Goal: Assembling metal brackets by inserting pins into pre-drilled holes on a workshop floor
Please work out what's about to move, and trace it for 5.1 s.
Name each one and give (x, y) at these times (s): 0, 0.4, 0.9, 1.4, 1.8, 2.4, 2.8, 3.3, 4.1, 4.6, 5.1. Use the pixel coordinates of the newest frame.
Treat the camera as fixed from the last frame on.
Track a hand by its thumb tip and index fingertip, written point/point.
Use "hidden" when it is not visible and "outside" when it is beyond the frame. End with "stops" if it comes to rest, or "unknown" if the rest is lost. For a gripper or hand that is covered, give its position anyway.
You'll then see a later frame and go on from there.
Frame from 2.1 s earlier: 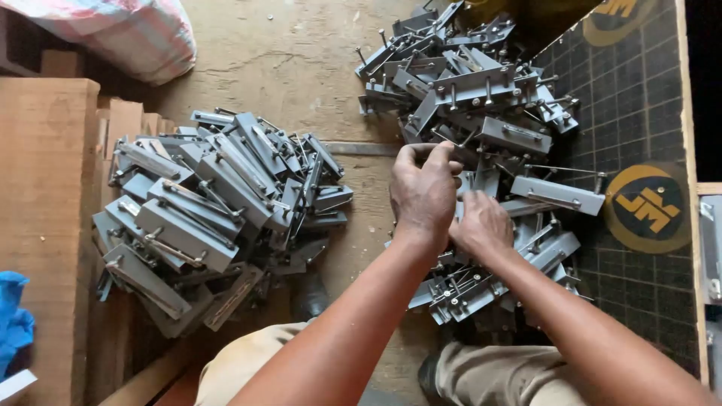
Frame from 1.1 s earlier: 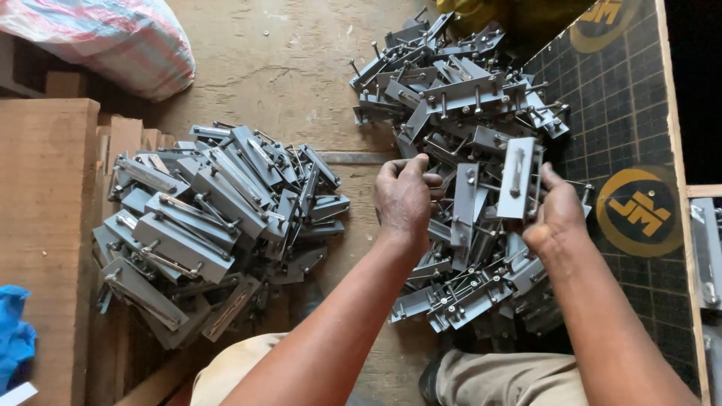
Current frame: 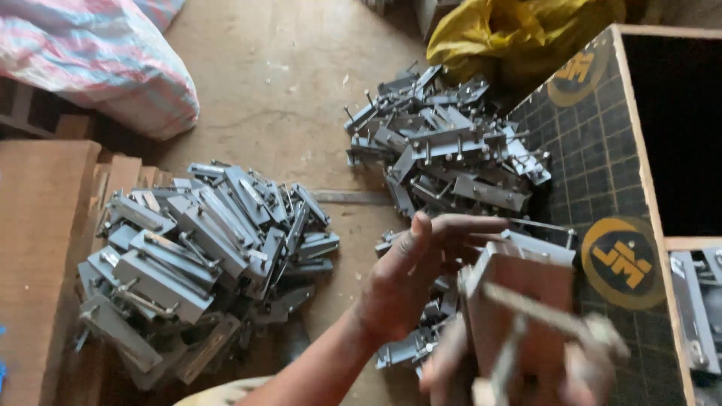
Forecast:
gray metal bracket with bolts: hidden (435, 249) (395, 232) (423, 242) (424, 246) (425, 243) (426, 242) (416, 238) (411, 234) (408, 236) (421, 265)
left hand: (420, 213)/(503, 226) (434, 208)/(441, 212) (408, 214)/(385, 212) (418, 232)/(391, 231) (424, 233)/(391, 232) (416, 236)/(391, 234) (417, 231)/(392, 233) (408, 221)/(383, 226) (400, 216)/(374, 226) (398, 217)/(372, 227) (404, 199)/(382, 208)
right hand: (524, 310)/(417, 279) (455, 240)/(430, 228) (430, 232)/(442, 201) (440, 227)/(439, 226) (449, 233)/(440, 225) (444, 253)/(434, 236) (439, 262)/(430, 247) (435, 269)/(423, 263) (410, 273)/(416, 277) (410, 256)/(418, 284) (419, 273)/(424, 248)

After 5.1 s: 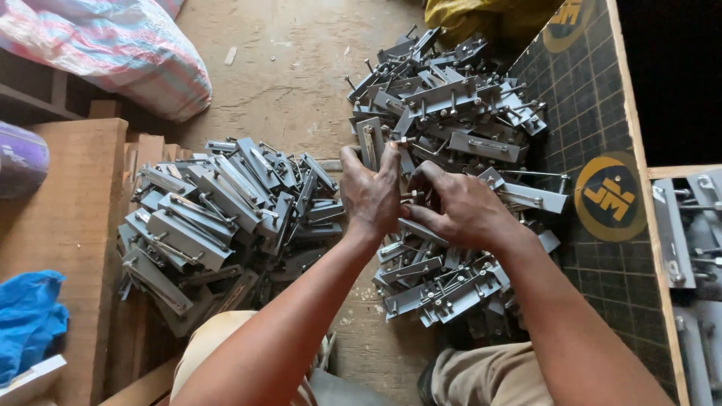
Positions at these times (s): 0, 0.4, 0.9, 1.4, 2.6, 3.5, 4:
gray metal bracket with bolts: (372, 158) (390, 145) (398, 146) (403, 190) (424, 208) (425, 210) (383, 195)
left hand: (389, 141)/(373, 154) (420, 129)/(386, 141) (424, 124)/(395, 144) (404, 156)/(415, 165) (436, 165)/(437, 199) (441, 169)/(437, 203) (357, 138)/(386, 168)
right hand: (407, 210)/(412, 189) (422, 191)/(427, 196) (430, 188)/(432, 208) (455, 167)/(452, 158) (456, 159)/(448, 201) (455, 170)/(451, 206) (415, 230)/(416, 225)

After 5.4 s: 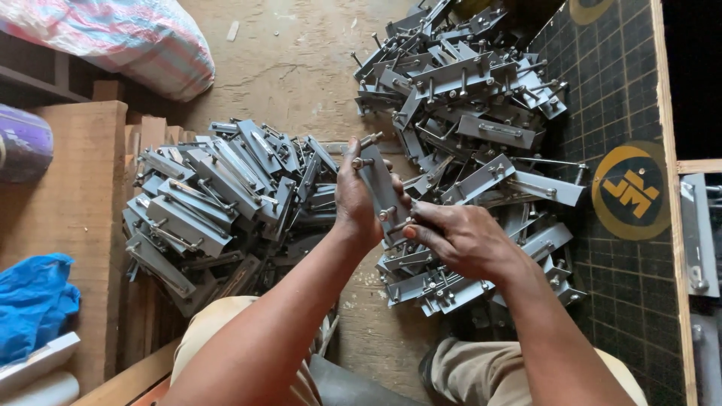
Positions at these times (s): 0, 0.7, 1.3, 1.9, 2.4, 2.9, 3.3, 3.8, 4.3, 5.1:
gray metal bracket with bolts: (382, 194) (383, 184) (377, 181) (375, 189) (368, 193) (368, 196) (379, 199) (345, 129) (290, 174) (293, 174)
left hand: (353, 140)/(390, 164) (358, 133)/(394, 159) (351, 130)/(390, 155) (351, 137)/(387, 161) (356, 138)/(391, 165) (361, 141)/(396, 166) (381, 152)/(396, 164) (359, 143)/(336, 109) (320, 189)/(310, 162) (383, 195)/(383, 180)
right hand: (409, 221)/(424, 235) (400, 216)/(421, 241) (397, 213)/(415, 221) (398, 216)/(411, 219) (398, 207)/(424, 237) (408, 206)/(424, 233) (410, 210)/(426, 239) (418, 222)/(420, 210) (417, 234)/(417, 224) (407, 220)/(404, 217)

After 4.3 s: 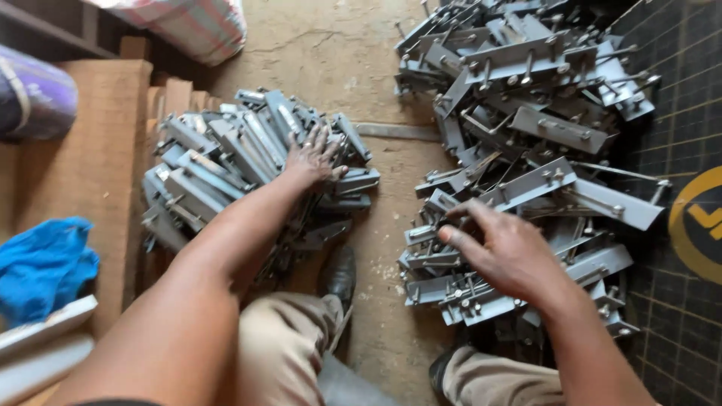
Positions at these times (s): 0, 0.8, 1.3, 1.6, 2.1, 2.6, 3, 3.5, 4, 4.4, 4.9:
gray metal bracket with bolts: (534, 184) (534, 184) (546, 177) (491, 176) (519, 207) (509, 198) (514, 211) (479, 211) (484, 215) (479, 213) (500, 231)
left hand: (346, 170)/(339, 140) (413, 183)/(414, 167) (510, 208)/(510, 182) (478, 176)/(487, 160) (480, 139)/(497, 155) (479, 149)/(489, 158) (500, 165)/(509, 166) (497, 153)/(471, 172) (531, 167)/(503, 178) (496, 158)/(475, 176) (525, 182)/(496, 185)
right hand: (452, 237)/(451, 224) (442, 221)/(438, 216) (454, 203)/(451, 198) (564, 147)/(552, 156) (538, 157)/(515, 144) (510, 170)/(502, 162) (487, 177)/(497, 184) (519, 165)/(511, 160) (511, 163)/(488, 207) (514, 166)/(494, 176) (527, 161)/(505, 189)

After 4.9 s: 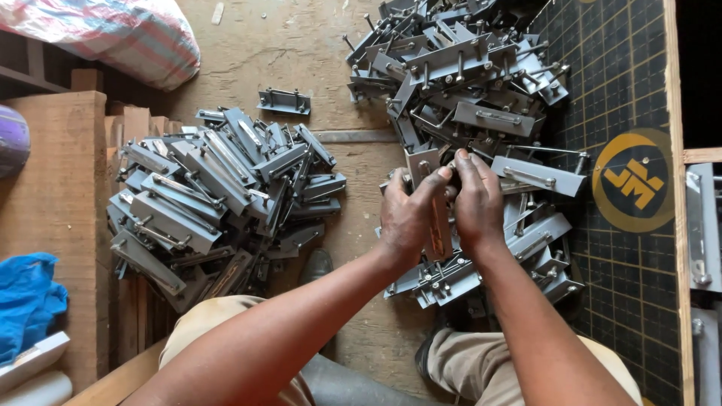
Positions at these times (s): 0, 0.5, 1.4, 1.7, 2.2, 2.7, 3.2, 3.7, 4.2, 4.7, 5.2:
gray metal bracket with bolts: (431, 205) (429, 209) (428, 210) (427, 210) (407, 176) (390, 166) (388, 167) (386, 167) (390, 171) stops
left hand: (457, 166)/(439, 173) (443, 170)/(435, 177) (449, 160)/(445, 176) (444, 165)/(440, 179) (432, 132)/(426, 151) (404, 116)/(399, 138) (396, 117)/(388, 137) (393, 115)/(385, 139) (398, 121)/(389, 143) stops
right hand: (462, 149)/(448, 176) (459, 149)/(451, 182) (460, 159)/(443, 188) (458, 161)/(441, 188) (439, 160)/(434, 169) (433, 171)/(427, 195) (421, 191)/(420, 179) (416, 186)/(416, 189) (422, 176)/(434, 214) (427, 177)/(430, 204) (420, 191)/(424, 196)

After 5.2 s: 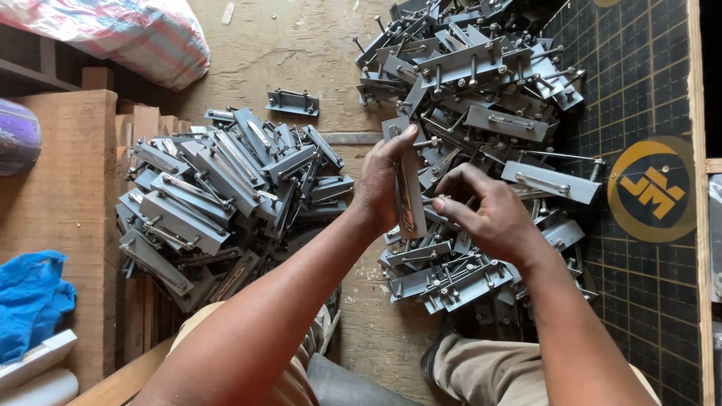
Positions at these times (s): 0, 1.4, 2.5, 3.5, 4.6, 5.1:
gray metal bracket with bolts: (405, 178) (424, 197) (427, 204) (423, 199) (432, 201) (434, 202)
left hand: (418, 127)/(406, 147) (474, 158)/(459, 162) (468, 163)/(452, 174) (451, 185)/(423, 161) (442, 151)/(441, 179) (447, 150)/(444, 180)
right hand: (435, 197)/(437, 201) (460, 159)/(450, 187) (467, 162)/(459, 181) (469, 154)/(456, 179) (473, 150)/(455, 185) (448, 173)/(454, 179)

